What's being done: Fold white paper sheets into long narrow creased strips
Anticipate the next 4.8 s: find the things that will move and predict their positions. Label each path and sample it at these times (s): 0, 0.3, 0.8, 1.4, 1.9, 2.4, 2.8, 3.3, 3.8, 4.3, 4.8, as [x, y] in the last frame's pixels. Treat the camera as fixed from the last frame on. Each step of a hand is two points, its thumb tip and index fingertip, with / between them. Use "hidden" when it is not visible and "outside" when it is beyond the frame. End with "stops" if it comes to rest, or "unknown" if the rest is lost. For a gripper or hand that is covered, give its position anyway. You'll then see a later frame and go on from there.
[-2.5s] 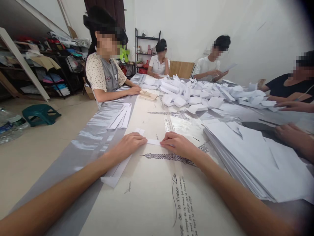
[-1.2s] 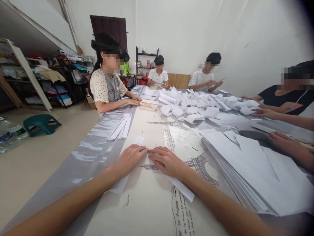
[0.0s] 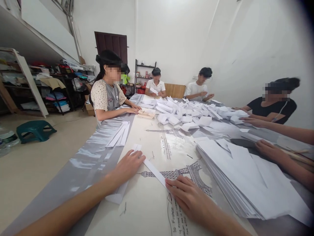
folded white paper strip: [161, 178] [159, 176] [161, 172] [156, 178] [152, 184] [151, 183] [151, 184] [153, 183] [151, 180] [151, 180] [151, 177]
folded white paper strip with end flap: [125, 174] [125, 174] [125, 174] [125, 174] [126, 171] [135, 171] [137, 171] [137, 174] stops
left hand: [137, 159]/[143, 161] [139, 160]/[143, 162] [143, 160]/[145, 157] [142, 149]/[142, 147] [137, 152]/[139, 149] [141, 160]/[145, 152] [142, 160]/[144, 152] [144, 163]/[145, 155] [144, 162]/[147, 156] [144, 163]/[147, 155] [145, 163]/[147, 152]
right hand: [176, 193]/[164, 189] [161, 180]/[163, 181] [164, 173]/[168, 175] [154, 177]/[153, 159] [154, 183]/[147, 176] [152, 179]/[142, 169] [144, 183]/[142, 164] [148, 178]/[145, 162] [145, 175]/[143, 161] [145, 177]/[142, 165] [152, 221]/[146, 218]

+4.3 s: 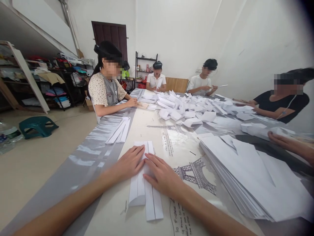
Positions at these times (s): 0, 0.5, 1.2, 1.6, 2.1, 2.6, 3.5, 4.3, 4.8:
folded white paper strip: [152, 177] [152, 175] [151, 172] [152, 175] [158, 157] [169, 169] [152, 178] [151, 176] [152, 174]
right hand: [146, 175]/[143, 161] [153, 221]/[147, 217] [157, 214]/[149, 206] [157, 184]/[151, 178] [169, 157]/[169, 156] [168, 163]/[166, 162] [148, 170]/[144, 159] [147, 172]/[143, 158] [148, 205]/[144, 190]

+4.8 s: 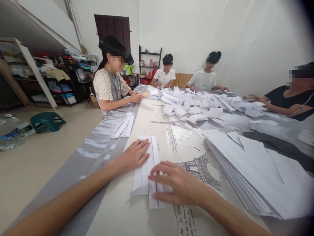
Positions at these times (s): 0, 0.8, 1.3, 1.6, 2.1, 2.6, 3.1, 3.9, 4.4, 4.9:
folded white paper strip: [155, 167] [154, 163] [153, 163] [153, 163] [154, 164] [154, 164] [154, 164] [153, 163] [159, 141] [153, 142]
left hand: [149, 154]/[152, 144] [149, 154]/[152, 144] [149, 155]/[153, 145] [149, 154]/[151, 145] [149, 154]/[152, 145] [149, 154]/[152, 144] [148, 154]/[151, 144] [148, 154]/[151, 144] [147, 151]/[151, 143] [148, 157]/[150, 161]
right hand: [151, 196]/[147, 182] [151, 184]/[154, 192] [153, 183]/[153, 189] [155, 182]/[153, 184] [158, 207]/[153, 197] [157, 219]/[150, 195] [155, 215]/[151, 195] [161, 195]/[160, 202] [166, 158]/[160, 159] [158, 160]/[156, 162]

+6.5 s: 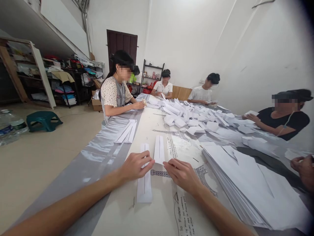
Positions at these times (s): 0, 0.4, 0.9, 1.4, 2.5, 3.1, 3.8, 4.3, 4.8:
folded white paper strip: [159, 150] [165, 149] [133, 117] [130, 132] [137, 135] stops
white paper sheet: hidden hidden hidden hidden [217, 151] [218, 153] [159, 157] [158, 152] [157, 156]
left hand: [153, 162]/[150, 166] [157, 155]/[151, 164] [125, 130]/[121, 136] [118, 139]/[112, 141] [135, 144]/[134, 149] [150, 162]/[155, 159] [160, 166]/[161, 160] [152, 147]/[148, 155] [151, 149]/[146, 155]
right hand: [167, 165]/[167, 170] [164, 166]/[161, 164] [173, 160]/[168, 158] [200, 148]/[201, 142] [214, 156]/[212, 160] [214, 157]/[213, 163] [172, 162]/[166, 157] [172, 159]/[172, 167] [168, 166]/[163, 159]

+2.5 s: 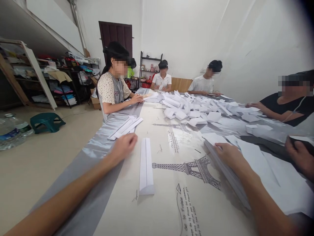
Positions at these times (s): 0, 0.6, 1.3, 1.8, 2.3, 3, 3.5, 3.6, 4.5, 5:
white paper sheet: [219, 142] [220, 143] [159, 151] [158, 145] [157, 149] [153, 148] [150, 149] stops
left hand: [135, 139]/[134, 144] [151, 155]/[155, 153] [161, 159]/[161, 153] [151, 141]/[148, 149] [151, 143]/[146, 149] [152, 144]/[147, 151] [148, 139]/[147, 150] [144, 136]/[150, 148] [151, 145]/[153, 144] [149, 140]/[150, 141]
right hand: [216, 146]/[214, 151] [216, 148]/[215, 154] [172, 154]/[165, 151] [172, 152]/[172, 159] [168, 159]/[164, 152] [168, 162]/[161, 147] [165, 164]/[157, 153] [163, 165]/[156, 153] [161, 169]/[157, 161] [160, 171]/[157, 163]

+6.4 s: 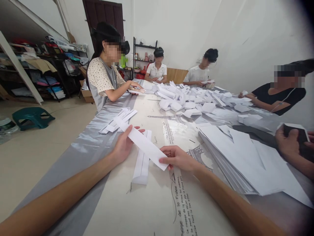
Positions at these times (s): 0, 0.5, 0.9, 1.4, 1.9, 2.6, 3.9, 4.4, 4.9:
white paper sheet: [143, 143] [145, 141] [147, 142] [147, 146] [147, 148] [148, 146] [148, 149] stops
left hand: [132, 125]/[140, 129] [131, 125]/[138, 127] [135, 130]/[136, 130] [131, 129]/[134, 130] [123, 124]/[134, 128] [141, 131]/[143, 135] [138, 130]/[141, 134] stops
right hand: [160, 161]/[157, 160] [163, 159]/[159, 157] [170, 159]/[163, 155] [168, 166]/[161, 161] [169, 167]/[162, 162] [164, 164]/[162, 162] [162, 159]/[166, 166] stops

